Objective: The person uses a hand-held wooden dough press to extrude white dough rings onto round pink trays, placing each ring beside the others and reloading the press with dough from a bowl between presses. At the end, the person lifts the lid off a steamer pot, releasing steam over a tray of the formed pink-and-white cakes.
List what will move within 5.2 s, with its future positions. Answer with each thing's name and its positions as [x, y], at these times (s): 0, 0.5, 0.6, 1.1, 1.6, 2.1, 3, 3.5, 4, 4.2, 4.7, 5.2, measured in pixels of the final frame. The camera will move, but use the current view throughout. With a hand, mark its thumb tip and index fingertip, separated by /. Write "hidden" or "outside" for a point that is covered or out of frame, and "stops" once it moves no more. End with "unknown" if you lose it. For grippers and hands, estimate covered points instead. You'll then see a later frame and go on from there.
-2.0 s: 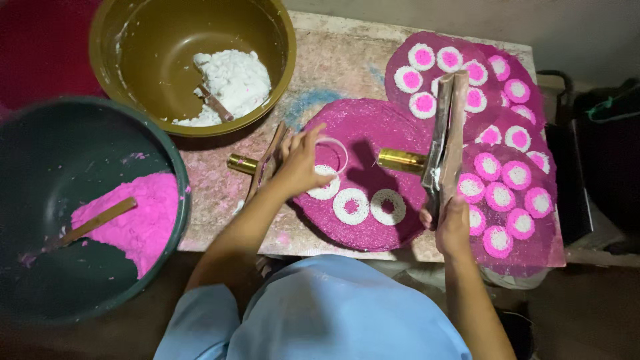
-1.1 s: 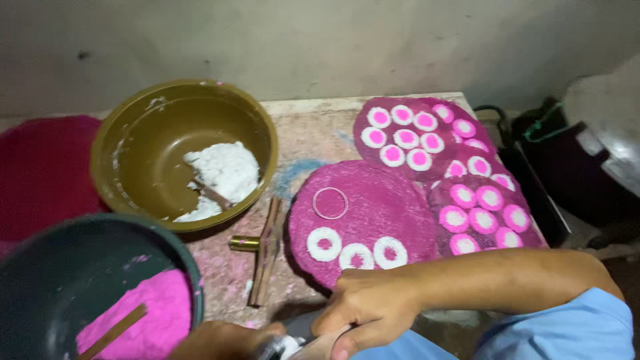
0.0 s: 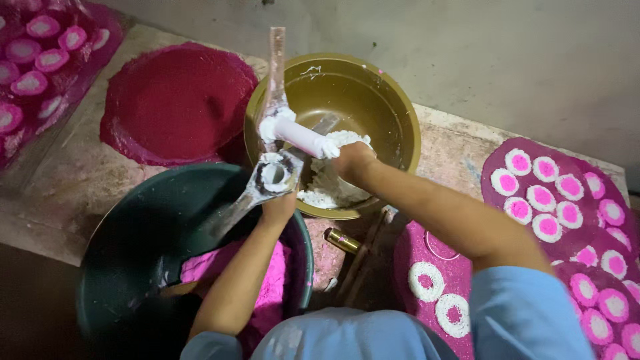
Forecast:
wooden dough press with brass nozzle and white dough: [277, 155] [285, 158] [285, 158] [297, 149] [321, 175] [321, 171] [294, 158] [286, 148] [278, 124] [292, 124] [270, 114] [389, 271]
wooden-handled spatula with white dough: hidden [345, 196] [347, 200] [381, 184] [351, 190] [354, 177] [362, 149] [352, 168] [330, 172] [340, 157] [343, 181] [340, 194]
left hand: [299, 165]/[298, 155] [307, 165]/[305, 154] [308, 163]/[307, 153] [303, 146]/[294, 129] [329, 186]/[322, 175] [330, 180]/[326, 146] [297, 164]/[284, 120] [302, 157]/[298, 138] [297, 139]/[283, 107] [308, 144]/[296, 116] [287, 137]/[287, 134] [373, 289]/[364, 260]
right hand: [337, 167]/[335, 165] [367, 208]/[365, 202] [371, 214]/[355, 203] [408, 193]/[393, 189] [376, 196]/[363, 184] [360, 191]/[346, 178] [403, 156]/[404, 148] [383, 180]/[378, 169] [355, 190]/[344, 171] [350, 176]/[343, 158] [349, 178]/[343, 158] [473, 293]/[471, 228]

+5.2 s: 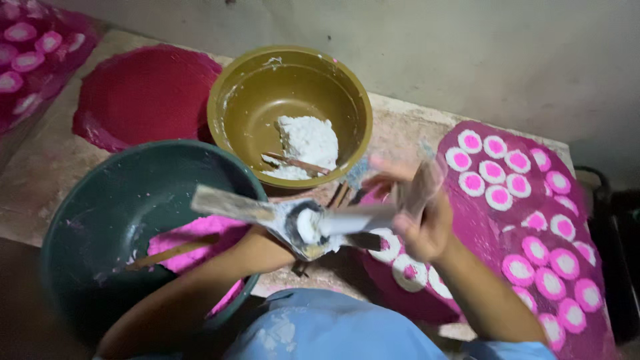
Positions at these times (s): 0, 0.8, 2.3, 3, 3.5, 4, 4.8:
wooden dough press with brass nozzle and white dough: [335, 220] [408, 241] [402, 295] [392, 242] [399, 231] [420, 247] [517, 279]
thin pale plastic ring guide: [397, 202] [397, 202] [397, 202] [397, 202] [397, 202] [397, 202] [380, 210]
left hand: [329, 248]/[322, 224] [392, 249]/[403, 217] [347, 209]/[387, 195] [321, 181]/[334, 183] [337, 168]/[350, 171] [355, 190]/[372, 187] [371, 217]/[364, 169]
right hand: [394, 217]/[388, 160] [438, 321]/[403, 281] [455, 314]/[404, 334] [422, 254]/[429, 294] [422, 247]/[420, 259] [453, 262]/[457, 294] [564, 337]/[496, 302]

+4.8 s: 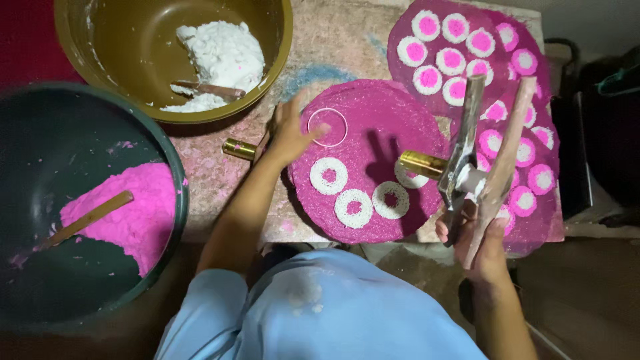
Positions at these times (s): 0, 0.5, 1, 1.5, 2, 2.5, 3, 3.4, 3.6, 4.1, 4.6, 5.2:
wooden dough press with brass nozzle and white dough: [470, 175] [464, 178] [390, 167] [399, 139] [416, 151] [364, 159] [328, 139] [344, 135] [333, 131] [358, 133] [454, 147] [494, 200]
round pink tray with white dough rings: [366, 161] [364, 159] [364, 158] [385, 155] [357, 151] stops
thin pale plastic ring guide: [327, 127] [316, 163] [325, 163] [325, 163] [325, 163] [325, 163] [325, 163] [325, 163] [325, 163] [325, 163] [323, 161] [360, 157]
left hand: [322, 137]/[306, 83] [308, 191]/[313, 172] [322, 169]/[309, 133] [336, 136]/[308, 112] [298, 146]/[293, 127] [254, 121]/[297, 97] [234, 92]/[259, 104] [262, 89]/[277, 103] [246, 74]/[265, 92] [273, 89]/[291, 99] [323, 186]/[331, 127] [354, 178]/[373, 118]
right hand: [510, 222]/[451, 201] [496, 221]/[442, 203] [429, 197]/[400, 214] [444, 161]/[416, 187] [460, 176]/[420, 184] [402, 175]/[390, 203] [356, 150]/[372, 171] [367, 146]/[387, 157] [356, 144]/[368, 142] [391, 138]/[401, 151] [482, 182]/[442, 181] [506, 240]/[465, 228]

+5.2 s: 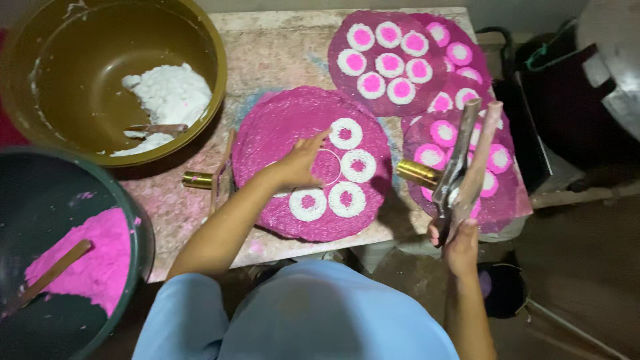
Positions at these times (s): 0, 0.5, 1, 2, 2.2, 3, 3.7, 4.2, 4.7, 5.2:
wooden dough press with brass nozzle and white dough: [457, 185] [277, 272] [213, 278] [86, 137] [79, 135] [46, 94] [105, 112] [103, 125] [118, 130] [61, 98]
wooden-handled spatula with white dough: [157, 129] [157, 129] [157, 129] [190, 95] [210, 81] [192, 94] [190, 80] [185, 119] [137, 121] [145, 123]
left hand: [322, 188]/[329, 128] [299, 268]/[308, 256] [185, 279]/[186, 269] [106, 175]/[113, 166] [98, 174]/[103, 166] [84, 130]/[90, 122] [120, 152]/[128, 139] [107, 140]/[79, 100] [141, 140]/[135, 126] [105, 106]/[57, 76]
right hand: [474, 221]/[437, 217] [334, 281]/[344, 230] [260, 274]/[279, 253] [230, 96]/[220, 98] [242, 90]/[228, 94] [210, 103]/[193, 90] [217, 91]/[193, 69] [208, 113]/[193, 113] [182, 117]/[158, 100] [184, 139]/[160, 119]

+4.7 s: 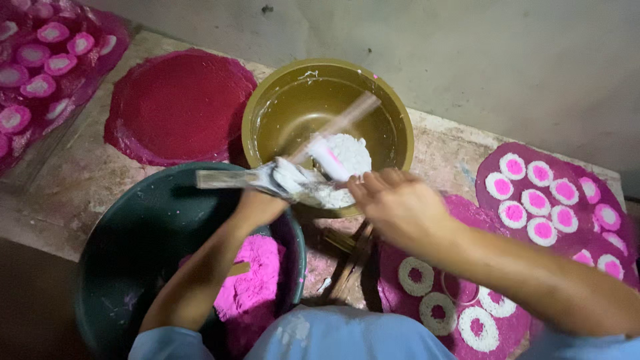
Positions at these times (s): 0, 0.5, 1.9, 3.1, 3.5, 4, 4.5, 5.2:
wooden dough press with brass nozzle and white dough: [285, 172] [269, 139] [300, 172] [397, 296] [421, 308] [461, 323] [506, 321] [458, 273]
wooden-handled spatula with white dough: [330, 187] [318, 181] hidden [326, 175] stops
left hand: [298, 187]/[297, 173] [293, 154]/[278, 123] [305, 182]/[304, 151] [399, 302]/[399, 273] [415, 321]/[425, 293] [414, 242]/[469, 229] [445, 243]/[472, 220] [394, 205]/[406, 207]
right hand: [371, 201]/[357, 179] [344, 208]/[335, 184] [339, 200]/[336, 187] [445, 350]/[470, 350] [451, 359]/[481, 304] outside [558, 338]/[501, 338] [494, 293]/[490, 335]

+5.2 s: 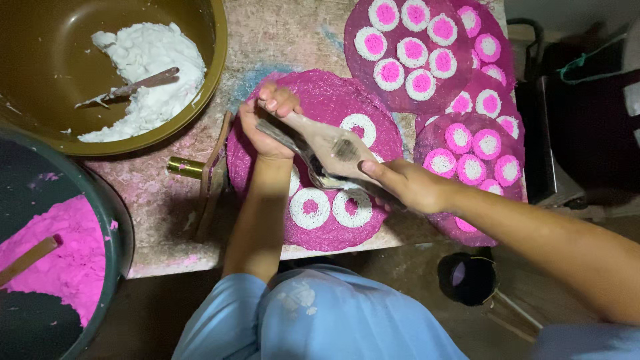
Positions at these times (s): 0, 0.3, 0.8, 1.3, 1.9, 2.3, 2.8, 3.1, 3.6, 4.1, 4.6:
wooden dough press with brass nozzle and white dough: [335, 155] [356, 150] [334, 155] [465, 139] [496, 191] [464, 168] [434, 160] [431, 172] [421, 176] [411, 177] [347, 180]
round pink tray with white dough rings: [315, 160] [315, 160] [315, 160] [315, 160] [315, 160] [331, 164] [319, 167] [318, 167] [319, 162] [316, 165] [315, 172]
thin pale plastic ring guide: [330, 169] [330, 169] [330, 169] [328, 168] [275, 120] [283, 128] [275, 169] [278, 178] [278, 178] [279, 183] [283, 199]
left hand: [249, 102]/[264, 99] [273, 95]/[288, 95] [255, 92]/[268, 96] [333, 183]/[330, 127] [273, 132]/[250, 74] [261, 150]/[241, 120] [283, 204]/[277, 181] [282, 205]/[264, 182] [279, 207]/[277, 189] [287, 218]/[283, 201] [276, 184]/[277, 145]
right hand: [367, 164]/[378, 202] [383, 159]/[395, 188] [360, 166]/[369, 195] [507, 169]/[456, 174] [518, 241]/[480, 203] [488, 210]/[444, 183] [464, 201]/[418, 180] [459, 215]/[415, 187] [448, 215]/[408, 187] [442, 217]/[398, 193] [383, 208]/[369, 219]

